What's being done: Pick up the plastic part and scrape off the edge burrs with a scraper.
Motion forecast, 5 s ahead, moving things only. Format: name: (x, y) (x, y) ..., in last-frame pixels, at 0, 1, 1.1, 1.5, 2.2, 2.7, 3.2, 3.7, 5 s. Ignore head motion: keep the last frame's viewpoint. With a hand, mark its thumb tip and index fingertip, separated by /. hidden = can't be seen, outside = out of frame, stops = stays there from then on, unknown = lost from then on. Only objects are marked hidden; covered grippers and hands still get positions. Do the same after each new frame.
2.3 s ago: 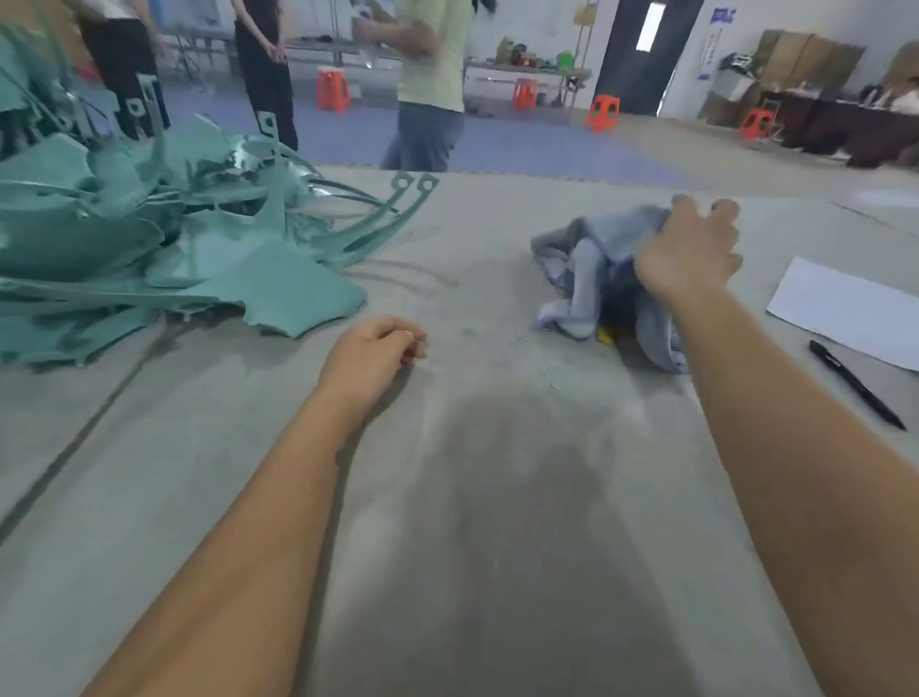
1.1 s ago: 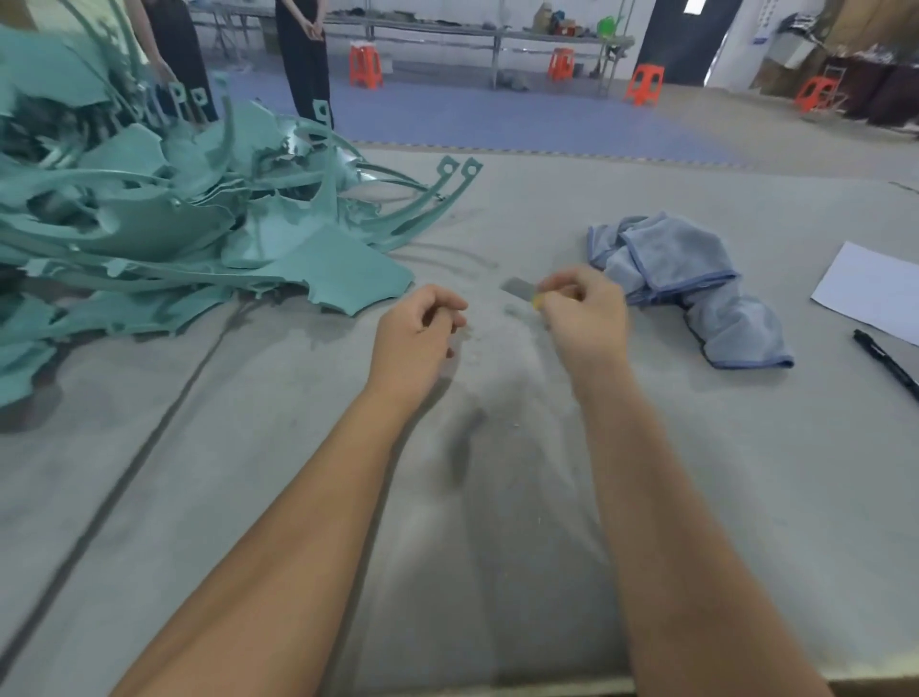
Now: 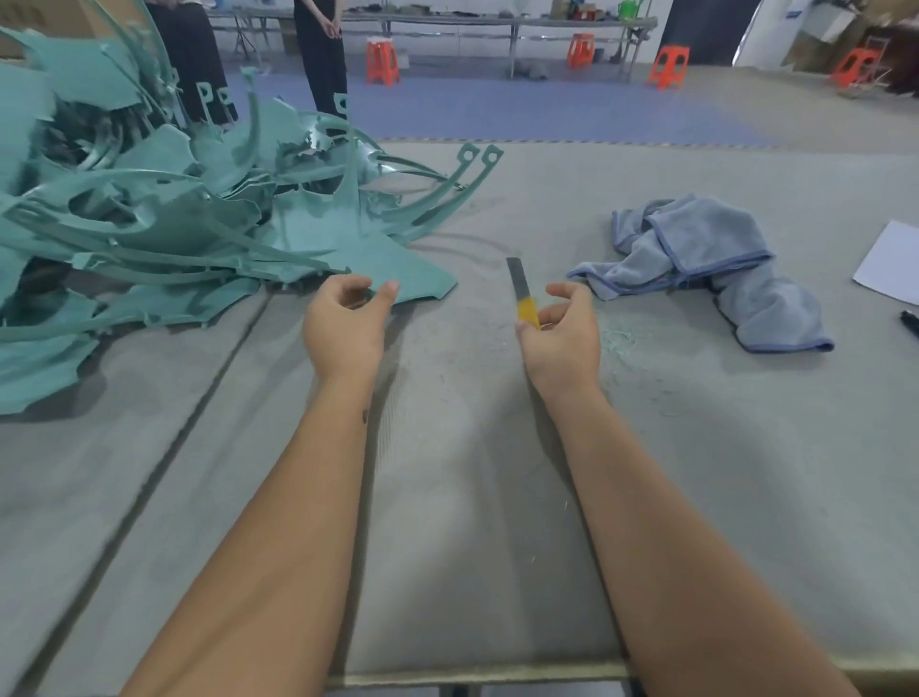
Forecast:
yellow-handled scraper: (526, 302) (517, 291) (496, 303) (514, 296) (522, 293) (489, 302) (464, 328) (509, 294) (515, 294)
teal plastic part with curved arm: (391, 267) (448, 322) (441, 318) (442, 316) (449, 290) (435, 273) (457, 275) (459, 280) (465, 290)
left hand: (391, 277)/(373, 277) (411, 280)/(410, 276) (410, 278)/(421, 281) (368, 251)/(421, 266) (449, 312)/(448, 297) (431, 294)/(430, 282) (435, 297)/(441, 297) (442, 298)/(440, 287) (448, 306)/(446, 300)
right hand: (521, 319)/(541, 290) (507, 302)/(510, 297) (488, 315)/(489, 309) (507, 306)/(504, 308) (517, 300)/(517, 305) (494, 294)/(485, 306) (464, 327)/(469, 344) (508, 298)/(505, 315) (513, 300)/(510, 315)

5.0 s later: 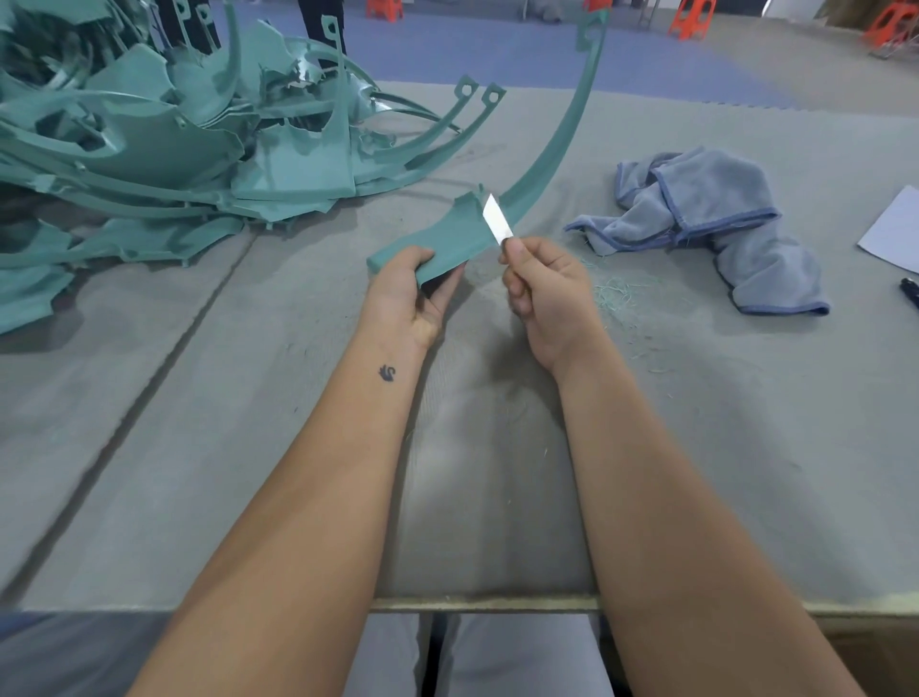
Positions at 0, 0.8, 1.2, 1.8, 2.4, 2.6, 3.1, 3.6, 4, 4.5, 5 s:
yellow-handled scraper: (507, 240) (485, 256) (468, 271) (510, 238) (466, 276) (502, 241) (581, 235) (523, 237) (520, 241) (507, 247) (468, 262)
teal plastic part with curved arm: (455, 236) (445, 235) (465, 214) (462, 214) (463, 212) (459, 214) (457, 223) (441, 232) (449, 229) (431, 241) (422, 242)
left hand: (437, 252)/(436, 247) (436, 250)/(436, 245) (443, 248)/(454, 236) (442, 251)/(448, 242) (442, 251)/(454, 237) (442, 247)/(450, 240) (430, 241)/(433, 233) (408, 226)/(414, 229) (376, 217)/(424, 220) (470, 226)/(487, 230) (418, 245)/(422, 234)
right hand: (504, 247)/(500, 262) (485, 255)/(479, 275) (470, 268)/(467, 292) (505, 245)/(501, 264) (466, 270)/(463, 290) (504, 242)/(498, 262) (581, 226)/(570, 236) (499, 245)/(510, 230) (499, 242)/(501, 254) (486, 252)/(489, 255) (469, 253)/(466, 293)

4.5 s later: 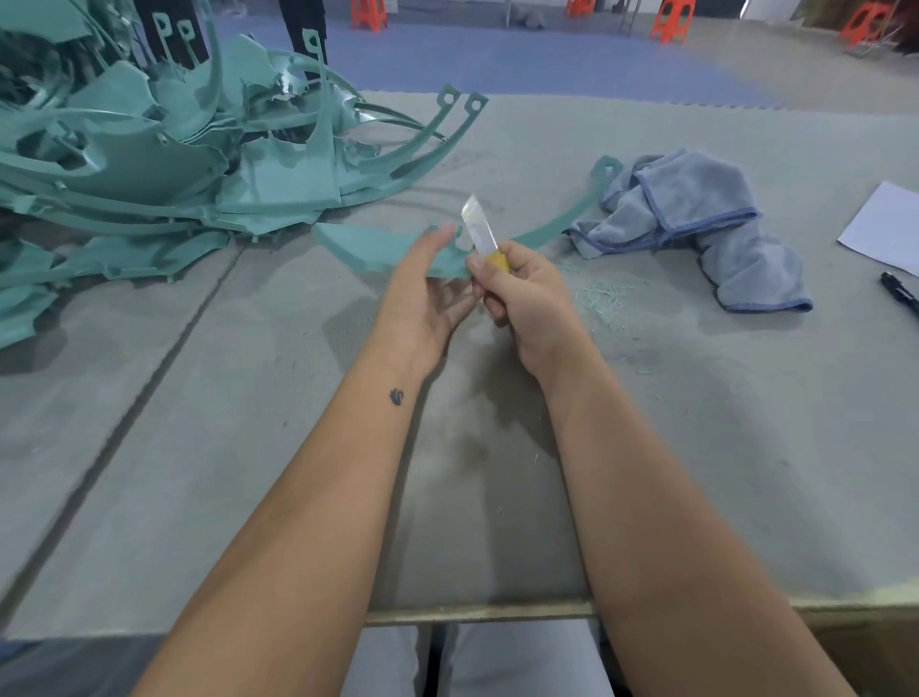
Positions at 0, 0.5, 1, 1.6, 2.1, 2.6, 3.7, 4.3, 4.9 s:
yellow-handled scraper: (491, 254) (453, 270) (443, 279) (462, 264) (468, 260) (541, 248) (521, 243) (470, 255) (525, 251)
teal plastic part with curved arm: (416, 250) (407, 252) (422, 249) (431, 240) (437, 237) (404, 242) (400, 251) (381, 254) (404, 238)
left hand: (454, 234)/(471, 238) (403, 255)/(407, 244) (420, 254)/(439, 237) (428, 245)/(447, 231) (433, 242)/(454, 231) (394, 247)/(410, 232) (433, 232)/(410, 227) (412, 231)/(404, 237) (469, 269)/(470, 237)
right hand: (471, 260)/(474, 262) (454, 261)/(452, 300) (447, 272)/(449, 308) (466, 258)/(459, 292) (476, 253)/(469, 288) (548, 225)/(528, 240) (518, 237)/(496, 235) (472, 245)/(471, 255) (496, 253)/(497, 259)

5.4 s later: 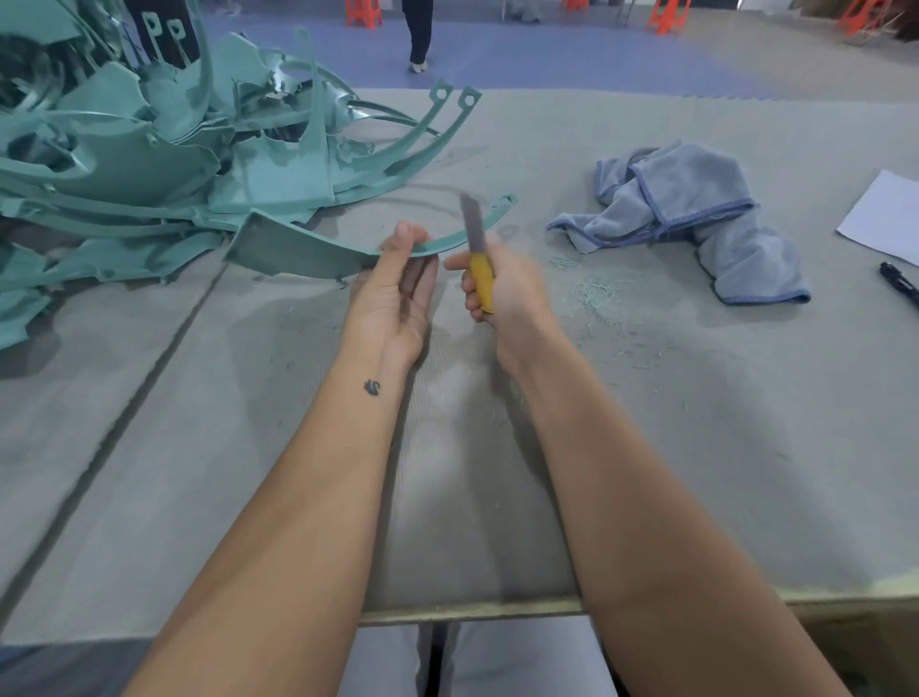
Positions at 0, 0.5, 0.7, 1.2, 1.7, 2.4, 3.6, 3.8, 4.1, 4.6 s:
yellow-handled scraper: (478, 254) (448, 259) (477, 250) (463, 256) (456, 253) (475, 246) (493, 241) (535, 243) (493, 245) (459, 250)
teal plastic part with curved arm: (340, 256) (332, 253) (335, 251) (343, 250) (335, 244) (323, 240) (319, 239) (298, 234) (303, 239) (335, 249)
left hand: (413, 231)/(419, 236) (407, 225)/(422, 235) (417, 241)/(425, 237) (418, 240)/(434, 236) (408, 239)/(435, 233) (385, 228)/(410, 228) (376, 225)/(393, 230) (345, 216)/(365, 216) (383, 226)/(394, 216) (418, 238)/(432, 242)
right hand: (479, 242)/(448, 269) (453, 257)/(447, 272) (476, 252)/(468, 262) (469, 257)/(462, 267) (458, 249)/(447, 266) (475, 241)/(465, 260) (494, 242)/(494, 250) (533, 239)/(526, 250) (486, 230)/(489, 260) (451, 257)/(459, 273)

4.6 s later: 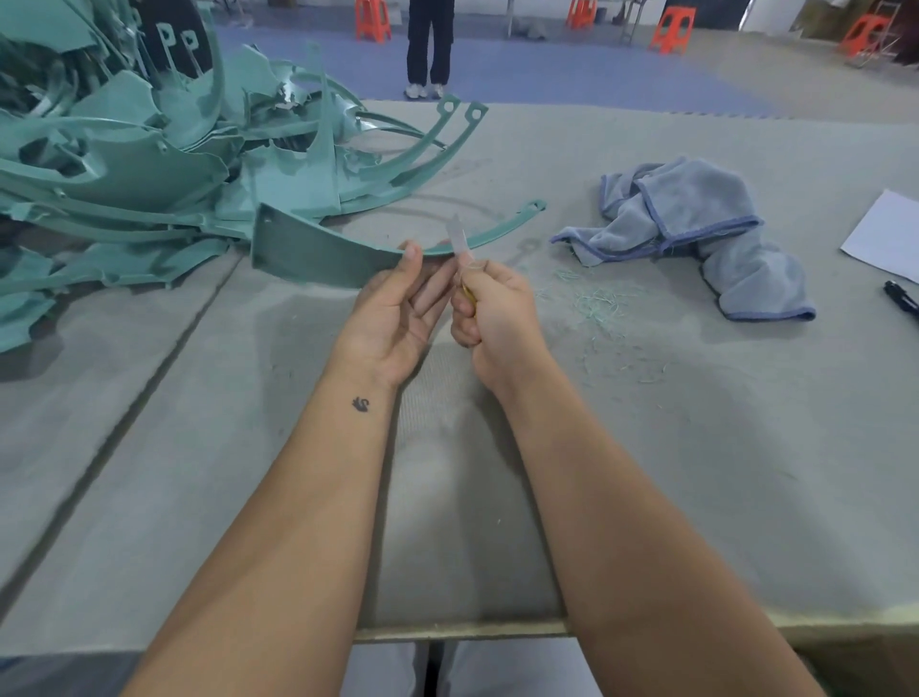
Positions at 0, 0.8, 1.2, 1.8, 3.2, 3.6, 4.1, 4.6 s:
yellow-handled scraper: (465, 262) (569, 243) (579, 269) (561, 236) hidden (510, 252) (447, 287) (449, 293)
teal plastic part with curved arm: (342, 259) (318, 248) (338, 245) (404, 162) (450, 242) (413, 209) (442, 215) (446, 215)
left hand: (425, 249)/(439, 254) (385, 234)/(396, 241) (407, 276)/(429, 254) (408, 207)/(435, 228) (427, 267)/(437, 247) (407, 248)/(394, 217) (407, 241)/(426, 227) (416, 244)/(430, 232)
right hand: (457, 268)/(466, 285) (560, 226)/(559, 261) (579, 220)/(554, 242) (523, 231)/(508, 244) (528, 226)/(523, 243) (507, 251)/(498, 265) (450, 277)/(450, 312) (454, 283)/(454, 314)

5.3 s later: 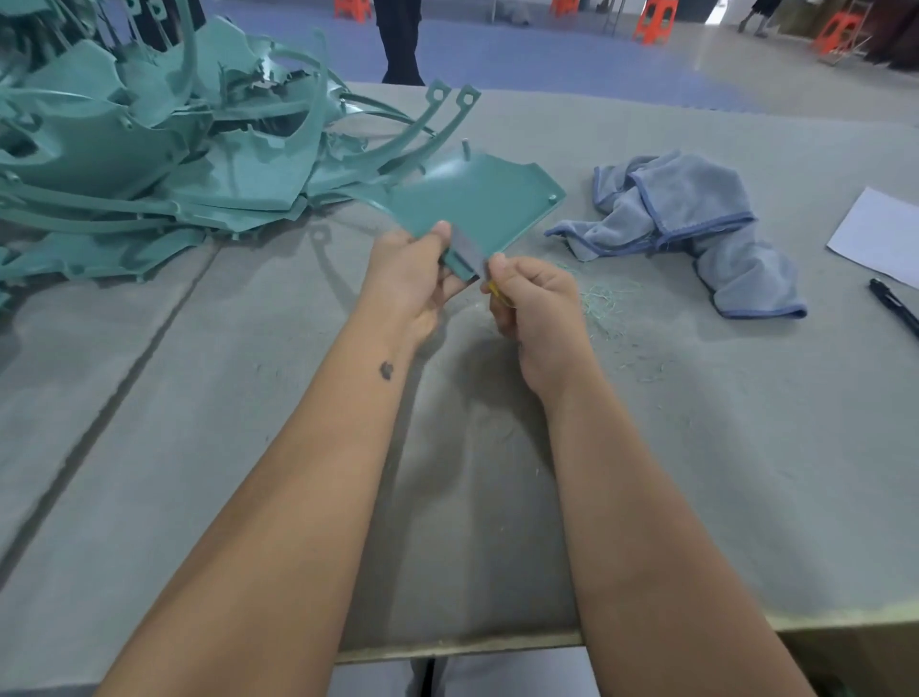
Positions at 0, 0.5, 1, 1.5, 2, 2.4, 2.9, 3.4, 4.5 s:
yellow-handled scraper: (485, 273) (513, 239) (440, 278) (479, 263) (494, 252) (568, 245) (526, 258) (513, 259) (512, 259)
teal plastic part with curved arm: (467, 204) (409, 203) (410, 204) (397, 229) (389, 231) (444, 274) (411, 216) (435, 232) (437, 224)
left hand: (443, 230)/(455, 231) (383, 226)/(395, 212) (384, 242)/(396, 230) (378, 259)/(390, 244) (364, 258)/(373, 243) (410, 273)/(424, 268) (381, 253)/(388, 236) (396, 256)/(407, 239) (398, 254)/(405, 232)
right hand: (491, 258)/(491, 290) (513, 239)/(509, 253) (450, 270)/(445, 296) (480, 258)/(475, 278) (492, 253)/(486, 268) (585, 233)/(547, 236) (528, 251)/(519, 266) (511, 257)/(496, 278) (513, 260)/(499, 284)

